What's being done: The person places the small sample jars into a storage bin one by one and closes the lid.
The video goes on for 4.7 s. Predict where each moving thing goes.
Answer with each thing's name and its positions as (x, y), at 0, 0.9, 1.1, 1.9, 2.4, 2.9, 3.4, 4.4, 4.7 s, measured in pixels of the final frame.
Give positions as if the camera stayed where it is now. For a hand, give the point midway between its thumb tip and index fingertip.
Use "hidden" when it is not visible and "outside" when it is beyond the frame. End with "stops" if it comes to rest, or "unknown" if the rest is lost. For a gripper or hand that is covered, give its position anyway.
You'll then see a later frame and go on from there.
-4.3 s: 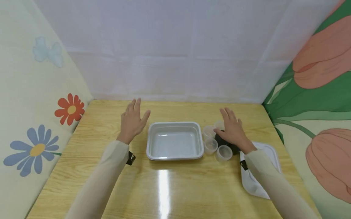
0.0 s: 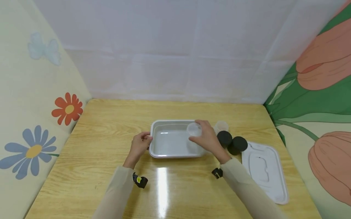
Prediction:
small clear plastic jar: (194, 130) (166, 133) (165, 133) (162, 134) stops
right hand: (186, 129) (160, 133) (159, 134) (156, 133) (161, 132) (171, 132) (187, 133) (204, 142) (204, 143)

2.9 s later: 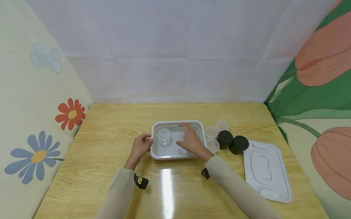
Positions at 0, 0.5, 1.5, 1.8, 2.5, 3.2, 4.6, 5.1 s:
small clear plastic jar: (213, 147) (213, 147) (213, 147) (213, 145) (213, 146) (214, 146) (213, 134) (204, 133)
right hand: (172, 133) (187, 134) (205, 142) (205, 143) (203, 146) (206, 144) (204, 133) (196, 132)

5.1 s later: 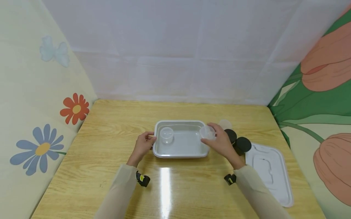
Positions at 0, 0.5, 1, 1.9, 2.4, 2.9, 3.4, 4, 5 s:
small clear plastic jar: (207, 133) (197, 137) (192, 139) (176, 143) (171, 145) (168, 145) stops
right hand: (199, 131) (189, 135) (184, 139) (169, 144) (164, 146) (161, 146) (160, 146) (164, 145) (186, 137)

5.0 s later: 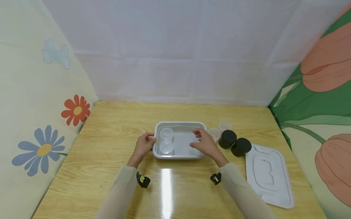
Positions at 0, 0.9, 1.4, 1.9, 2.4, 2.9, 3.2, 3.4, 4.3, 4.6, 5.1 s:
right hand: (186, 138) (206, 137) (224, 138) (234, 140) (234, 142) (236, 142) stops

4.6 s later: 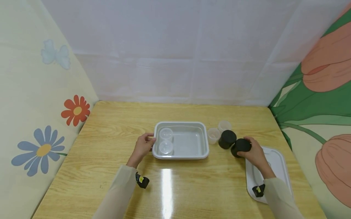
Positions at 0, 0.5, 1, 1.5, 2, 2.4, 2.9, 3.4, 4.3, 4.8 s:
black lidded jar: (241, 148) (243, 147) (244, 144) (244, 143) (241, 143) (236, 140) (229, 135) (216, 130) (195, 132) (189, 135)
right hand: (235, 145) (237, 144) (239, 141) (236, 139) (234, 139) (229, 136) (222, 132) (210, 127) (188, 129) (182, 132)

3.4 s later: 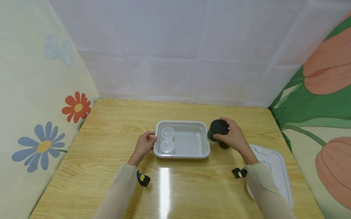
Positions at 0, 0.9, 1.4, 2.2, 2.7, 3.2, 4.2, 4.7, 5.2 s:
black lidded jar: (218, 130) (197, 132) (191, 134) (183, 134) stops
right hand: (212, 127) (190, 128) (183, 132) (176, 132) (175, 132) (177, 133) (193, 130) (208, 131) (221, 134)

